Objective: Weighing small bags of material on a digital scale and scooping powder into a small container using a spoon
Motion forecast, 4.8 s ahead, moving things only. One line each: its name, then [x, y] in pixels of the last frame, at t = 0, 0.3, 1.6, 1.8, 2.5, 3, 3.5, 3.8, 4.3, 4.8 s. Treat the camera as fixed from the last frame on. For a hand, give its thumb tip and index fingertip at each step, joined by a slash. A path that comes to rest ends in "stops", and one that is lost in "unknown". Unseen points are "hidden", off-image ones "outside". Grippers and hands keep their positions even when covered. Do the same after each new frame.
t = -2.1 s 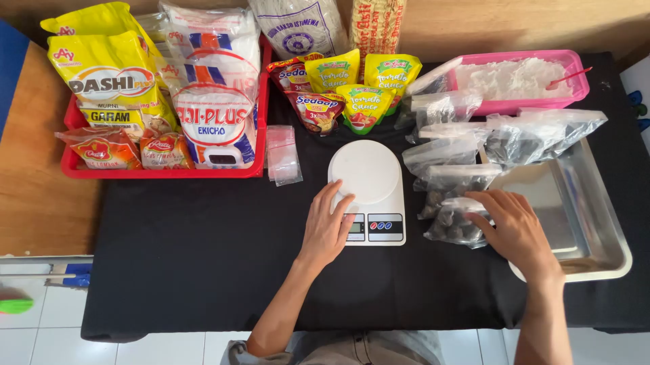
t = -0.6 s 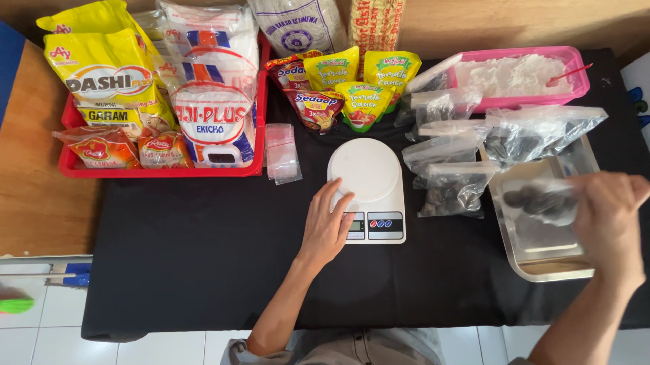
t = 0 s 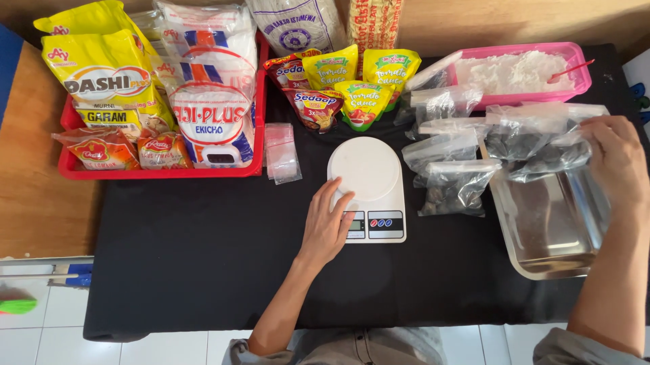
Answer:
small clear bag of dark pieces: [456, 188] [456, 188] [445, 191] [449, 192] [446, 207] [443, 212] [384, 185] [372, 187] stops
left hand: [351, 212]/[353, 194] [351, 212]/[353, 194] [350, 212]/[352, 196] [351, 212]/[353, 194] [440, 213]/[445, 194] [433, 199]/[435, 197] [379, 174]/[387, 164] [362, 172]/[356, 176] [376, 182]/[364, 163] [361, 170]/[369, 163]
right hand: [591, 136]/[580, 132] [583, 138]/[571, 135] [458, 196]/[465, 173] [464, 196]/[467, 174] [452, 212]/[448, 205] [452, 196]/[451, 190] [392, 180]/[392, 164] [380, 166]/[380, 170] stops

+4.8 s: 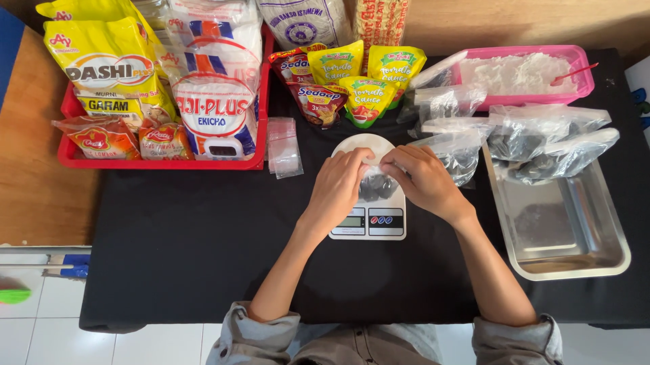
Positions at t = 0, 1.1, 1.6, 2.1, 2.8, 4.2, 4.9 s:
small clear bag of dark pieces: [376, 182] [370, 184] [473, 187] [529, 177] [531, 181] [536, 173] [536, 173]
small clear bag of dark pieces: [452, 156] [452, 156] [452, 156] [452, 156] [452, 156] [409, 152] [359, 160]
left hand: [365, 168]/[372, 161] [362, 168]/[363, 171] [351, 178]/[351, 163] [349, 185]/[352, 170] [350, 185]/[353, 172] [384, 134]/[399, 119] [347, 155]/[348, 140]
right hand: [382, 167]/[384, 168] [370, 172]/[375, 169] [503, 177]/[504, 174] [559, 167]/[560, 168] [544, 169]/[541, 163] [437, 138]/[442, 129] [395, 142]/[391, 139]

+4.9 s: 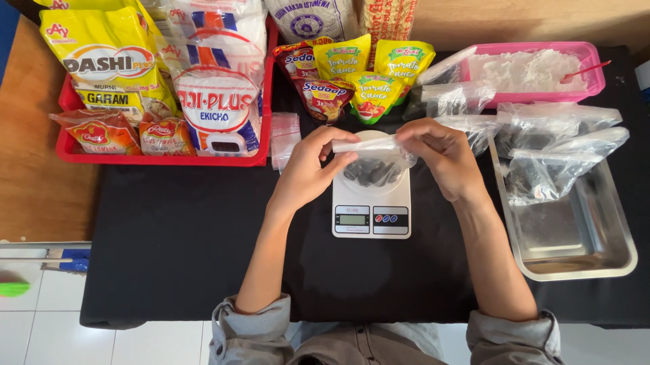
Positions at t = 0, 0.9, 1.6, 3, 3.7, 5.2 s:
small clear bag of dark pieces: [374, 162] [375, 168] [379, 170] [379, 174] [427, 182] [608, 181]
left hand: [355, 154]/[356, 139] [358, 158]/[360, 152] [366, 162]/[365, 152] [365, 163]/[368, 152] [361, 160]/[362, 152] [360, 165]/[366, 175]
right hand: [404, 140]/[400, 137] [408, 144]/[403, 142] [405, 143]/[405, 163] [395, 156]/[385, 151] [436, 174]/[437, 172] [624, 169]/[612, 176]

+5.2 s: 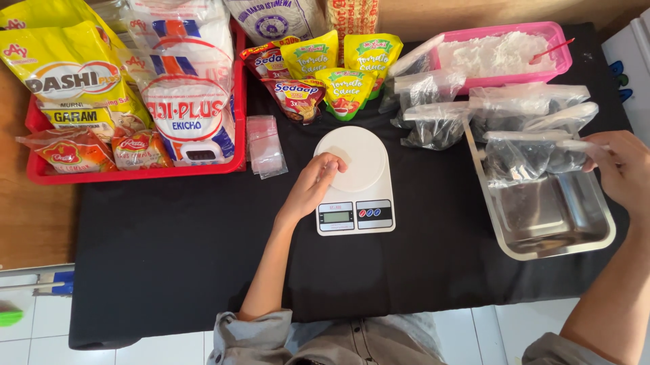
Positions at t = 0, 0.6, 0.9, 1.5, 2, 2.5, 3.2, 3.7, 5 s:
small clear bag of dark pieces: [518, 155] [518, 155] [518, 155] [518, 155] [506, 158] [501, 146] [500, 150] stops
small clear bag of dark pieces: [569, 157] [558, 158] [560, 159] [547, 172] stops
right hand: [595, 143]/[584, 151] [579, 149]/[574, 151] [581, 151]/[574, 152] [531, 166]/[564, 140] [509, 142]/[517, 142] [519, 128]/[523, 129] [489, 172]/[492, 139] [565, 202]/[590, 154] [453, 131]/[449, 103]

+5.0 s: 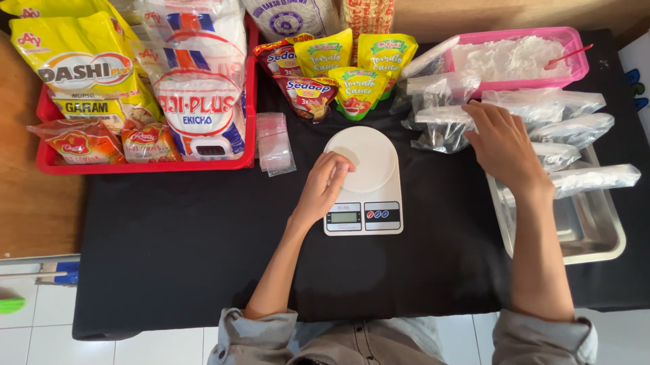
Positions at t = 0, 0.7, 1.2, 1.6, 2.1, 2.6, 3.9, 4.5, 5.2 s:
small clear bag of dark pieces: [444, 129] [444, 131] [427, 130] [364, 153] [355, 153] [354, 153] [355, 158] stops
left hand: [345, 164]/[353, 173] [344, 165]/[355, 175] [352, 163]/[360, 160] [360, 137]/[361, 130] [335, 127]/[347, 126] [339, 141]/[341, 131] [340, 138]/[344, 136] [344, 154]/[340, 150] [350, 145]/[346, 138]
right hand: [467, 136]/[464, 107] [451, 133]/[452, 119] [451, 126]/[444, 122] [386, 128]/[383, 142] [389, 130]/[383, 124] [389, 144]/[386, 128] [387, 139]/[388, 140] [376, 147]/[372, 140] [351, 154]/[356, 149]

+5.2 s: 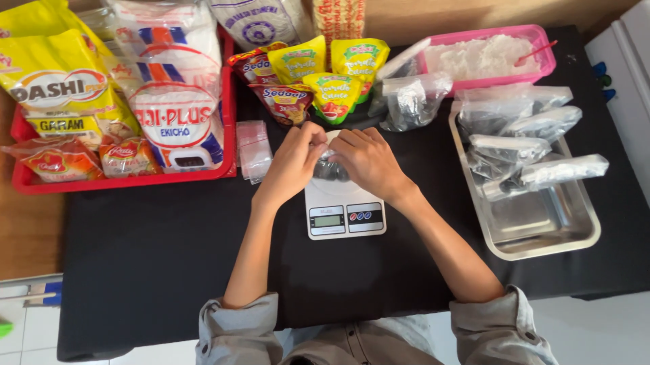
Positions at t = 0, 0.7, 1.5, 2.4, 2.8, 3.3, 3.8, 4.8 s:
small clear bag of dark pieces: [329, 165] [515, 179] [523, 185] [512, 187] stops
left hand: [327, 148]/[322, 142] [340, 156]/[343, 163] [338, 158]/[346, 169] [344, 161]/[350, 173] [344, 162]/[350, 174] [343, 167]/[345, 166] [332, 178]/[331, 156] [329, 178]/[324, 150]
right hand: [330, 157]/[334, 152] [515, 174]/[520, 174] [551, 199]/[527, 182] [483, 193]/[504, 178] [489, 201]/[495, 172] [449, 179]/[455, 154] [359, 158]/[357, 136] [421, 104]/[416, 84]

